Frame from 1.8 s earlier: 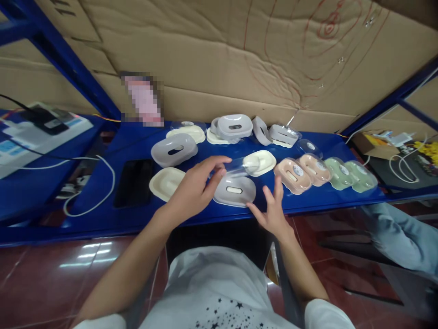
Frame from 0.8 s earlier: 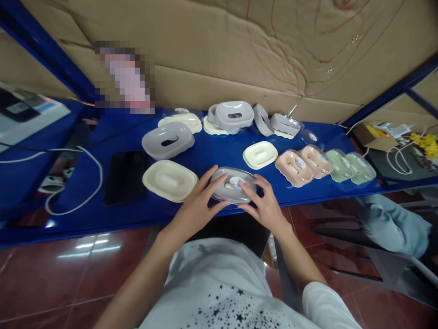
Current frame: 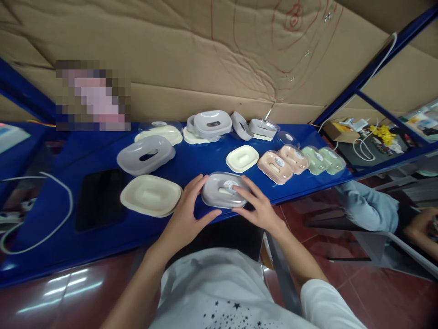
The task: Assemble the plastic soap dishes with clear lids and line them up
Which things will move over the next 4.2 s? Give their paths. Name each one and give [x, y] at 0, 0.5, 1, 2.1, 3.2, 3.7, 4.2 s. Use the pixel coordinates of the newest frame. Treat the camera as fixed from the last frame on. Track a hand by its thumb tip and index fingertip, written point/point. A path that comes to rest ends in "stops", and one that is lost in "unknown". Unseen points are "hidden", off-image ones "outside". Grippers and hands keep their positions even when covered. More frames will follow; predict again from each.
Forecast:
gray soap dish body: [224, 192] [306, 133] [298, 132] stops
gray soap dish body: [263, 128] [263, 128] [259, 128] [260, 124] [220, 192] [218, 190] [215, 190]
cream soap dish base: [242, 159] [242, 159] [242, 159] [219, 167] [213, 156] stops
clear plastic lid: [227, 187] [306, 130] [299, 130] stops
clear plastic lid: [288, 138] [288, 138] hidden hidden hidden hidden [263, 128]
left hand: [216, 207]/[208, 178] [212, 201]/[216, 190] [228, 194]/[230, 178] [216, 194]/[217, 180] [215, 210]/[219, 193] [213, 208]/[215, 192] [213, 207]/[207, 180]
right hand: [236, 209]/[235, 186] [307, 134]/[315, 128] [270, 134]/[268, 128] [263, 134]/[266, 125] [274, 139]/[272, 135] unknown

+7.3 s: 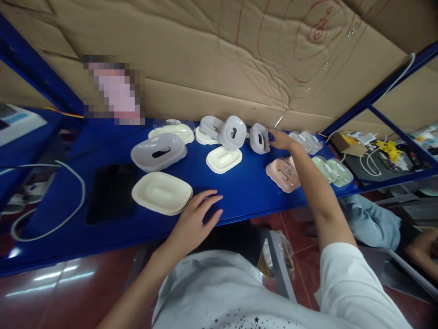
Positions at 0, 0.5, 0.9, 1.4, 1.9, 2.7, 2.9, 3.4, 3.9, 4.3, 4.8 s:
gray soap dish body: [259, 139] [252, 148] [251, 156] [228, 187] [225, 185] [224, 188] [224, 188] [223, 193] [222, 194] [226, 196] [225, 197]
cream soap dish base: [224, 159] [224, 159] [222, 172] [228, 188] [226, 185] hidden hidden hidden hidden hidden hidden
clear plastic lid: hidden hidden [251, 136] [251, 136] [251, 136] [238, 161] [234, 168] [226, 185] [224, 188] [228, 191] [227, 193]
left hand: [218, 209]/[223, 198] [224, 202]/[228, 186] [228, 194]/[229, 184] [223, 202]/[226, 187] [225, 202]/[224, 190] [223, 202]/[224, 192] [223, 202]/[223, 192] [218, 204]/[211, 180] [223, 206]/[214, 177] [222, 208]/[218, 179] [224, 210]/[220, 182]

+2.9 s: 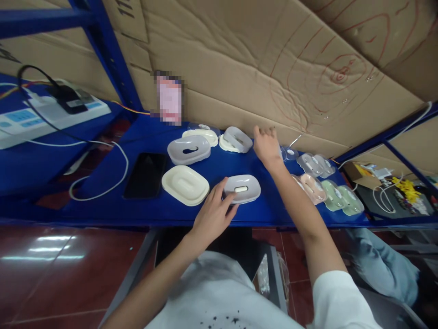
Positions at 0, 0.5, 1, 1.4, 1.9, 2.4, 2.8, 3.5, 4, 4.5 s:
gray soap dish body: [242, 189] [240, 194] [239, 194] [241, 197] [240, 198] [242, 199] [241, 200] [241, 201] [232, 166] [231, 163]
cream soap dish base: [185, 185] [185, 185] [185, 185] [185, 185] [185, 185] [185, 185] [185, 185] [185, 185] [189, 188] [230, 202]
clear plastic lid: [252, 174] [242, 188] [241, 190] [243, 194] [242, 196] [244, 197] [243, 198] [243, 199] [233, 162] [232, 160]
left hand: [235, 204]/[237, 195] [230, 204]/[230, 181] [235, 207]/[233, 179] [234, 209]/[236, 182] [235, 211]/[237, 185] [236, 213]/[237, 187] [236, 214]/[238, 187] [237, 215]/[239, 188] [204, 219]/[208, 205] [222, 216]/[226, 208]
right hand: [258, 139]/[254, 133] [253, 198]/[248, 189] [249, 207]/[243, 206] [247, 214]/[234, 210] [248, 217]/[237, 206] [248, 218]/[236, 208] [247, 218]/[234, 208] [248, 219]/[245, 200] [245, 169]/[247, 149] [277, 167]/[273, 166]

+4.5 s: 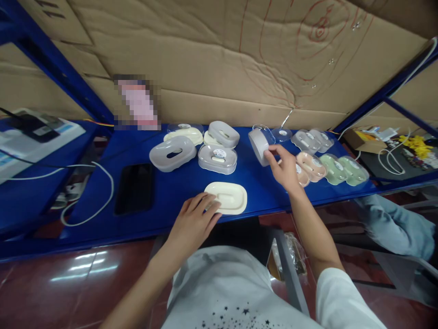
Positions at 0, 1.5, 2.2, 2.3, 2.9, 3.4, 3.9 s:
gray soap dish body: [259, 146] [260, 173] [248, 157] stops
gray soap dish body: [224, 133] [224, 133] [221, 132] [221, 131] [219, 136] [226, 124] [241, 198]
gray soap dish body: [172, 154] [173, 153] [213, 196] [216, 196] [217, 196] [205, 186] [184, 174]
cream soap dish base: [210, 140] [210, 140] [210, 140] [210, 140] [215, 136] [220, 133] [239, 203]
left hand: [218, 213]/[221, 204] [187, 179]/[180, 159] [207, 217]/[214, 209] [210, 216]/[217, 209] [211, 214]/[217, 208] [202, 204]/[207, 196] [237, 216]/[227, 183]
right hand: [265, 152]/[262, 151] [259, 188]/[259, 175] [226, 142]/[227, 136] [228, 141]/[227, 138] [230, 144]/[223, 135] [233, 139]/[230, 131] [253, 214]/[246, 202]

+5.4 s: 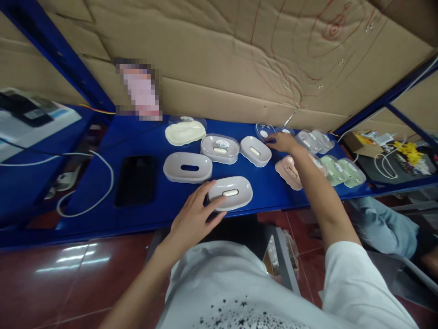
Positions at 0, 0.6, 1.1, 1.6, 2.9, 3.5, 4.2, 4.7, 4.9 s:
gray soap dish body: [231, 193] [230, 194] [228, 196] [227, 196] [265, 153] stops
gray soap dish body: [188, 167] [188, 167] [188, 167] [188, 167] [195, 195] [204, 194] [202, 193] [228, 180] [226, 178]
cream soap dish base: [185, 133] [185, 133] [185, 133] [185, 133] [185, 133] [185, 133] [185, 133] [190, 161] [209, 193]
clear plastic lid: [266, 133] [241, 184] [229, 192] [228, 192] [266, 149] stops
clear plastic lid: [285, 131] [285, 131] [285, 131] [285, 131] hidden [231, 186] [258, 174] stops
left hand: [220, 210]/[226, 197] [220, 210]/[215, 181] [220, 212]/[220, 186] [220, 213]/[219, 187] [195, 207]/[202, 194] [206, 210]/[193, 176] [190, 163]/[190, 144] [185, 176]/[187, 173] [197, 206]/[202, 199]
right hand: [265, 141]/[267, 139] [262, 168]/[253, 167] [242, 197]/[229, 185] [233, 215]/[223, 195] unknown

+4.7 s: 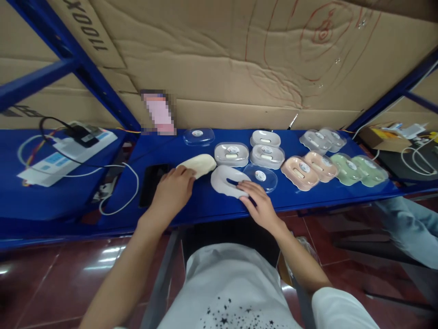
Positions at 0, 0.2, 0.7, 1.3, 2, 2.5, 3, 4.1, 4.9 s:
gray soap dish body: [231, 181] [229, 179] [216, 190] [218, 190] [218, 196] [216, 195] [204, 184] [191, 173] [189, 161]
cream soap dish base: [198, 166] [215, 193] [216, 191] [219, 191] hidden hidden hidden hidden hidden
clear plastic lid: [260, 177] [260, 177] [260, 177] [260, 177] [216, 194] [209, 192] [190, 182] [181, 167] [185, 153]
clear plastic lid: [198, 136] [198, 136] [198, 136] [198, 136] [198, 136] [198, 136] [198, 136] [274, 125] [266, 132]
left hand: [193, 179]/[196, 177] [204, 206]/[208, 200] [211, 208]/[210, 190] [213, 207]/[212, 193] [214, 212]/[203, 180] [214, 211]/[207, 183] [204, 200]/[195, 178] [195, 184]/[187, 170] [200, 180]/[193, 162]
right hand: [241, 199]/[234, 187] [240, 196]/[233, 184] [229, 204]/[218, 197] [237, 202]/[230, 189] [227, 213]/[216, 195] [225, 212]/[213, 195] [215, 160]/[204, 152] [271, 132]/[274, 120] [268, 144]/[264, 129]

